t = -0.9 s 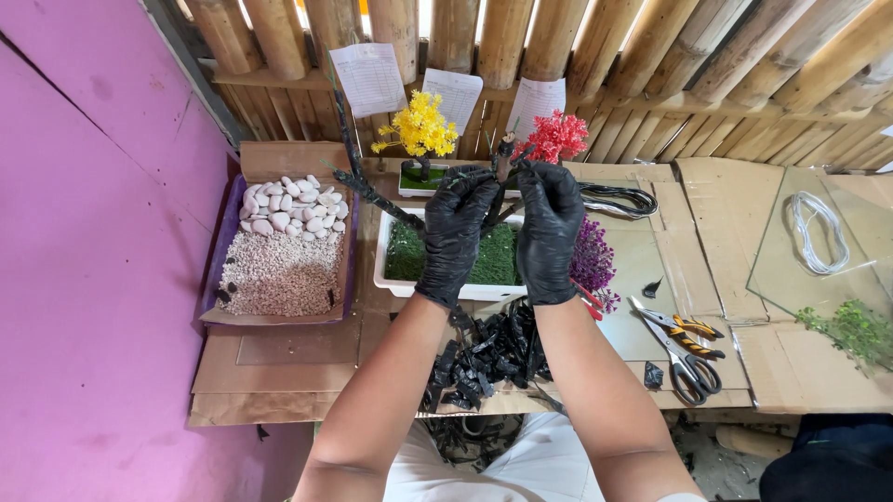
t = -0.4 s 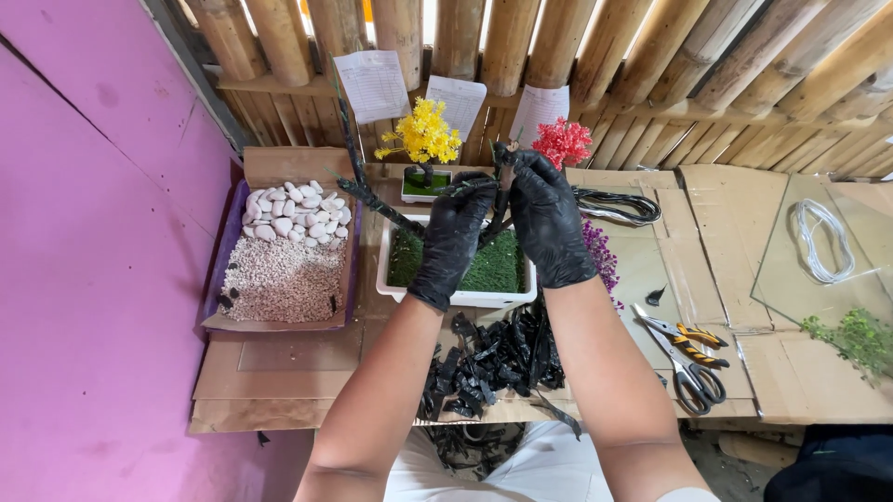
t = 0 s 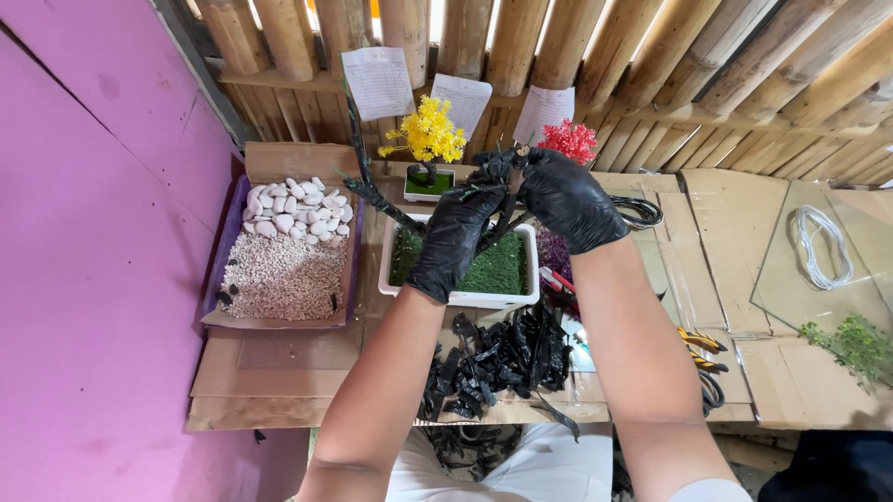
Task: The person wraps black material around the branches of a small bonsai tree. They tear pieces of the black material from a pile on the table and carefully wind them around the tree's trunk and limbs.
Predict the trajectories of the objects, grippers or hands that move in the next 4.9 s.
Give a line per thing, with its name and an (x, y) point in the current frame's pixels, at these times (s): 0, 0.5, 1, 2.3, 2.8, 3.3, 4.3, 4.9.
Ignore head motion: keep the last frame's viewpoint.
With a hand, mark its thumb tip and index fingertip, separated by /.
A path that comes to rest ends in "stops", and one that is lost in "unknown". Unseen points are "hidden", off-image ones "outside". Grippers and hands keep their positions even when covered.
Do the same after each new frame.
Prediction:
left hand: (500, 178)/(500, 167) (506, 174)/(497, 170) (486, 183)/(476, 176) (483, 203)/(479, 192) (494, 215)/(489, 216) (505, 203)/(503, 191) (505, 188)/(501, 183) (509, 176)/(497, 150)
right hand: (500, 160)/(500, 154) (500, 146)/(499, 138) (533, 201)/(540, 207) (513, 237)/(528, 202) (494, 201)/(503, 195) (515, 216)/(526, 211) (500, 171)/(507, 157) (499, 176)/(501, 147)

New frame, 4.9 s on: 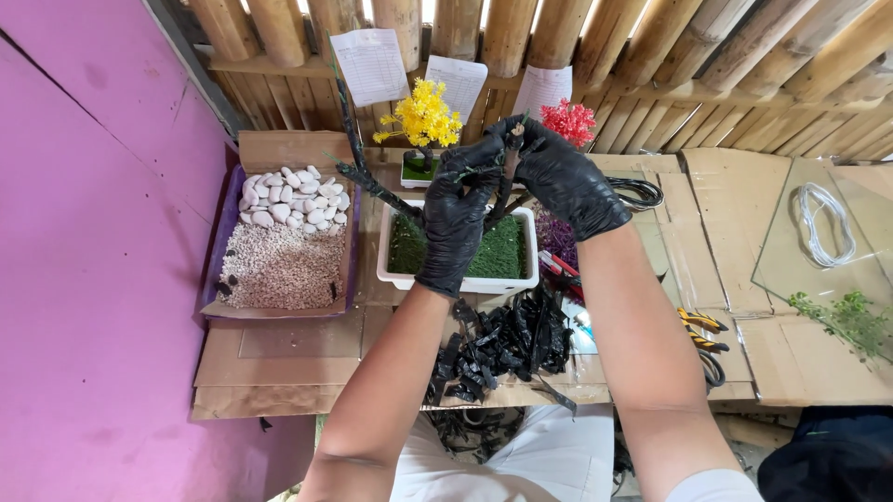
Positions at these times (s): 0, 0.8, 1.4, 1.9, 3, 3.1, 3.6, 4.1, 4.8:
blue lighter: (583, 332) (583, 332) (583, 332) (583, 332) (588, 327) (593, 324) (560, 235) (538, 216) (545, 211)
left hand: (505, 159)/(492, 132) (503, 179)/(495, 170) (486, 177)/(475, 165) (507, 179)/(502, 167) (512, 182)/(501, 170) (512, 181)/(501, 171) (511, 182)/(501, 173) (511, 180)/(500, 171) (512, 180)/(497, 166)
right hand: (495, 160)/(496, 130) (502, 201)/(514, 186) (496, 184)/(503, 184) (508, 187)/(517, 187) (581, 332)/(595, 320) (598, 308)/(595, 313) (544, 227)/(535, 235) (514, 212)/(520, 221) (516, 209)/(536, 175)

